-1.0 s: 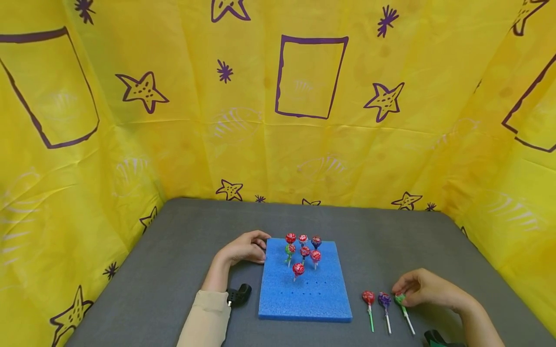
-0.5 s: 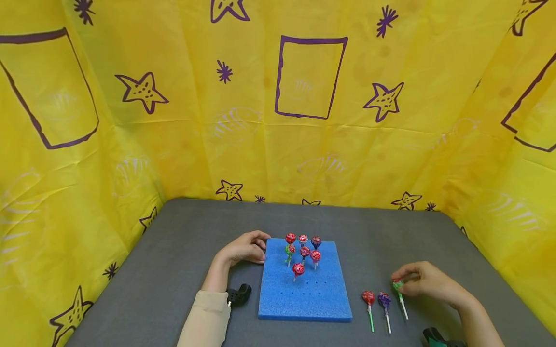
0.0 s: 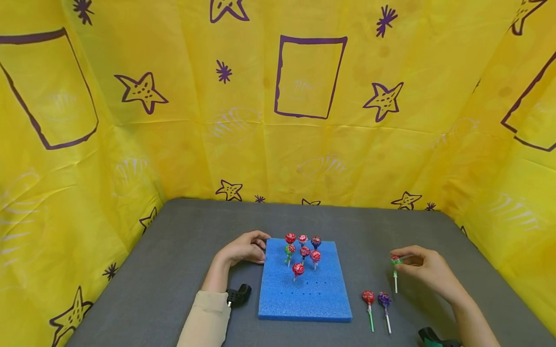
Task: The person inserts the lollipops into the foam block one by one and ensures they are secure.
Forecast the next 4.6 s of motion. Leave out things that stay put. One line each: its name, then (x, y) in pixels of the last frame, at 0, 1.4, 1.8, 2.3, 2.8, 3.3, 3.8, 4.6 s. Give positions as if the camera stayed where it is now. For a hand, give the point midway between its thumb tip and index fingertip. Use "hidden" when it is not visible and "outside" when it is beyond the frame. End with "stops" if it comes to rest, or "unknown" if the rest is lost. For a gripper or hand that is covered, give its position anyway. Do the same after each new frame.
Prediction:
green-wrapped lollipop: (395, 266) (358, 248) (342, 256) (325, 261) (317, 268) (317, 269) (316, 272) (315, 273)
right hand: (392, 262) (360, 247) (341, 255) (323, 261) (314, 268) (312, 270) (312, 274) (311, 276)

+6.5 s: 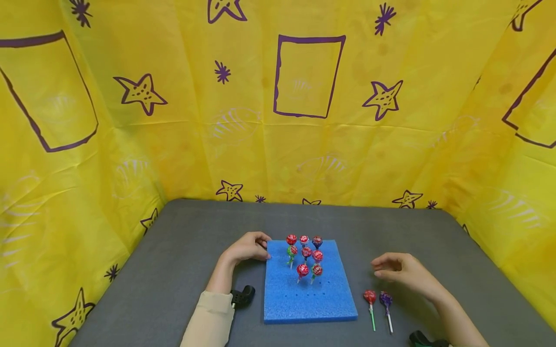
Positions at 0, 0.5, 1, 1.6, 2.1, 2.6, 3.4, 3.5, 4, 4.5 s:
purple-wrapped lollipop: (386, 305) (386, 305) (386, 305) (386, 304) (385, 300) (386, 287) (369, 268) (366, 266) (354, 262) (336, 263)
right hand: (373, 271) (381, 280) (383, 293) (386, 301) (385, 297) (385, 286) (366, 267) (364, 265) (351, 262) (333, 263)

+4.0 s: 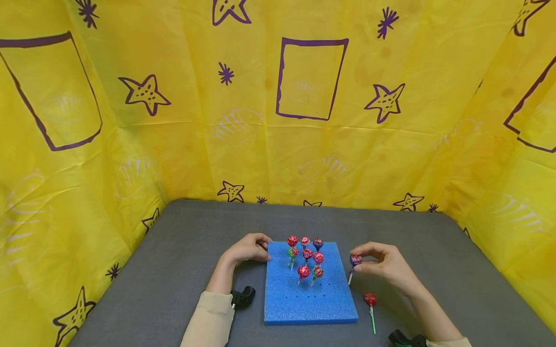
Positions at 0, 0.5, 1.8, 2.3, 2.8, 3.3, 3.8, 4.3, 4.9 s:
purple-wrapped lollipop: (354, 264) (336, 264) (327, 271) stops
right hand: (352, 263) (334, 265) (323, 273) (322, 273) (321, 275) (321, 275) (327, 273) (341, 273) (359, 280)

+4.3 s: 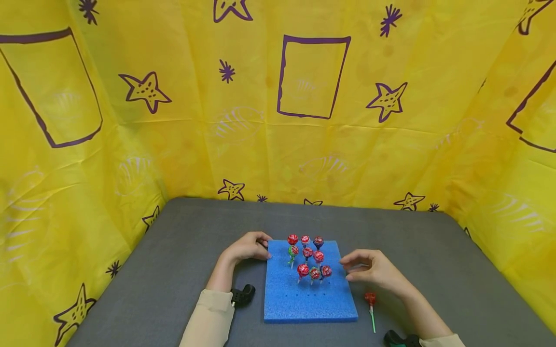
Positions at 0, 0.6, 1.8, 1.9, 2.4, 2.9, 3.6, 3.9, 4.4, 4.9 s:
red lollipop with green stick: (371, 305) (371, 305) (371, 305) (371, 305) (371, 305) (371, 304) (368, 287) (363, 278) (358, 268) (345, 265)
right hand: (342, 272) (359, 280) (369, 297) (369, 297) (368, 301) (366, 302) (367, 285) (363, 277) (357, 267) (344, 265)

